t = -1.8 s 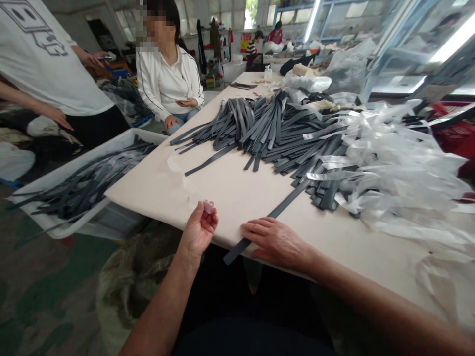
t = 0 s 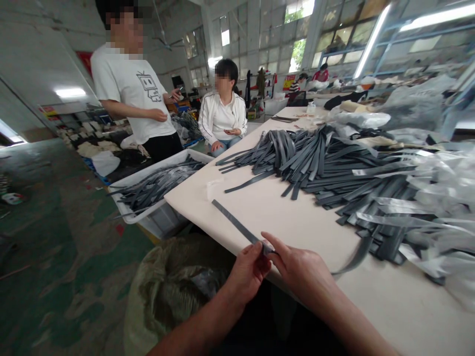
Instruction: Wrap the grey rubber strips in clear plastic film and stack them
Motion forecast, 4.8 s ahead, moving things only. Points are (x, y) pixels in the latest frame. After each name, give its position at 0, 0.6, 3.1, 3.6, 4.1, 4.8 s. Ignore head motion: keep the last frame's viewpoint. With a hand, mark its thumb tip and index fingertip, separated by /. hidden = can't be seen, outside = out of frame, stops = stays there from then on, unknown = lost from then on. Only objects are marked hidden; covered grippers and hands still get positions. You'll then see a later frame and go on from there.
grey rubber strip: (308, 272) (283, 283) (260, 258) (245, 244) (245, 320) outside
clear plastic sleeve: (215, 198) (237, 225) (243, 229) (241, 235) (239, 310) outside
left hand: (256, 239)/(259, 241) (264, 261)/(268, 262) (275, 280)/(290, 288) (230, 215)/(238, 218) (244, 211)/(247, 208) (287, 284)/(290, 290)
right hand: (278, 256)/(266, 236) (303, 302)/(289, 270) unknown

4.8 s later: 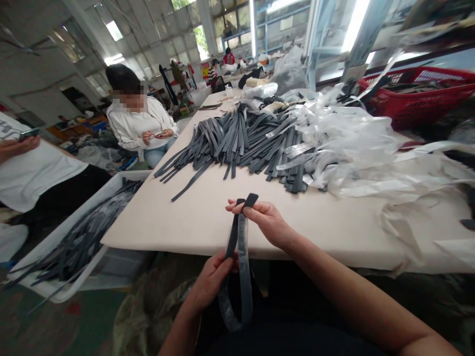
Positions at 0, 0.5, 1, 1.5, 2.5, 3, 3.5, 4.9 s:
grey rubber strip: (235, 325) (232, 246) (221, 320) (195, 338) hidden hidden hidden hidden
clear plastic sleeve: (235, 325) (226, 325) (219, 325) (199, 337) hidden hidden hidden hidden
grey rubber strip: hidden hidden hidden hidden hidden hidden (273, 197) (283, 260)
grey rubber strip: hidden hidden hidden hidden hidden hidden (297, 186) (269, 189)
left hand: (235, 257)/(243, 258) (236, 248)/(247, 255) (163, 254)/(177, 251) (130, 317)/(144, 318) unknown
right hand: (243, 210)/(232, 214) (233, 225)/(223, 230) (255, 213)/(250, 211) (240, 221)/(242, 228) (262, 203)/(256, 205) (304, 183)/(296, 185) (235, 229)/(226, 226) (297, 303)/(276, 302)

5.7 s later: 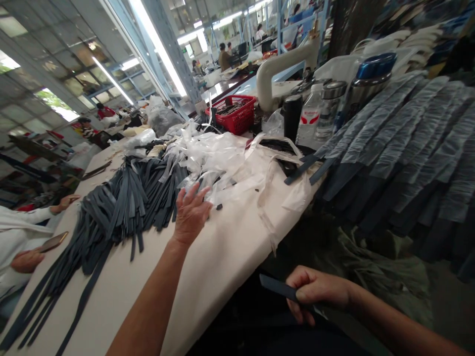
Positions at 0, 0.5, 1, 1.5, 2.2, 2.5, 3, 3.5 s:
grey rubber strip: (291, 294) (273, 271) (144, 354) outside (156, 355) outside (174, 320) (177, 322)
clear plastic sleeve: (204, 192) (173, 243) (80, 285) (112, 290) (93, 302) (88, 307) (73, 322) (86, 305)
left hand: (209, 205)/(210, 209) (105, 257)/(106, 257) outside (18, 274)/(23, 269) (143, 327)/(155, 315) (143, 335)/(153, 333) (104, 339)/(112, 342) (118, 329)/(116, 331)
right hand: (297, 298)/(297, 315) (271, 274)/(272, 289) (100, 341)/(105, 352) outside (118, 314)/(120, 317) (109, 325)/(110, 327) (146, 312)/(157, 324) (169, 330)/(186, 334)

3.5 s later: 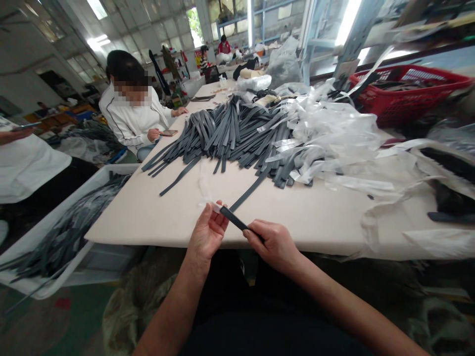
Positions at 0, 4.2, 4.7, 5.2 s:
grey rubber strip: (249, 231) (234, 237) (231, 238) (235, 293)
clear plastic sleeve: (203, 178) (214, 221) (223, 229) (229, 286)
left hand: (209, 205)/(212, 204) (249, 250)/(254, 249) (209, 219)/(218, 214) (201, 208)/(210, 208)

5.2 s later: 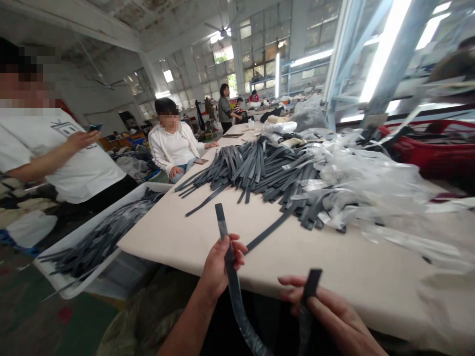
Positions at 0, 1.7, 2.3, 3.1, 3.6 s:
grey rubber strip: (256, 346) (218, 267) hidden hidden hidden
clear plastic sleeve: (249, 334) (206, 281) hidden hidden hidden
left hand: (227, 236)/(235, 238) (118, 297)/(129, 299) (38, 258)/(50, 253) (186, 250)/(187, 245) (293, 203)/(292, 202)
right hand: (304, 293)/(287, 299) (278, 220)/(272, 226) (167, 179)/(170, 169) (251, 246)/(249, 249) (248, 243)/(243, 241)

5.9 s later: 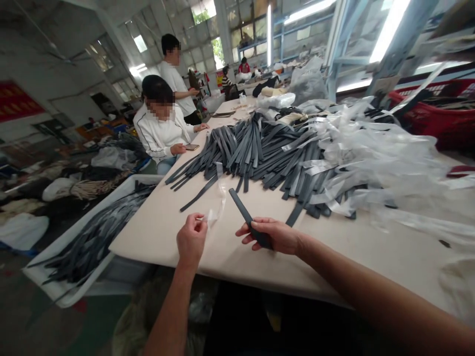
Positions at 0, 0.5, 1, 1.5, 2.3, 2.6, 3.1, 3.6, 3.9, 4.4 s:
grey rubber strip: (290, 222) (279, 225) (288, 222) (290, 223) (314, 244) (324, 268) (317, 266) (274, 236) (259, 208) (285, 268)
clear plastic sleeve: (222, 195) (226, 191) (235, 194) (235, 194) (227, 194) (231, 201) (236, 203) (199, 210) (166, 221) (177, 220)
left hand: (205, 220)/(203, 217) (214, 229)/(210, 224) unknown
right hand: (250, 221)/(244, 229) (223, 214)/(218, 216) (236, 205)/(232, 207) (235, 213)/(229, 215) (261, 238)/(264, 252) (276, 277)/(285, 294) (261, 266)/(267, 272) (233, 246)/(237, 249) (229, 211)/(229, 215) (244, 268)/(239, 250)

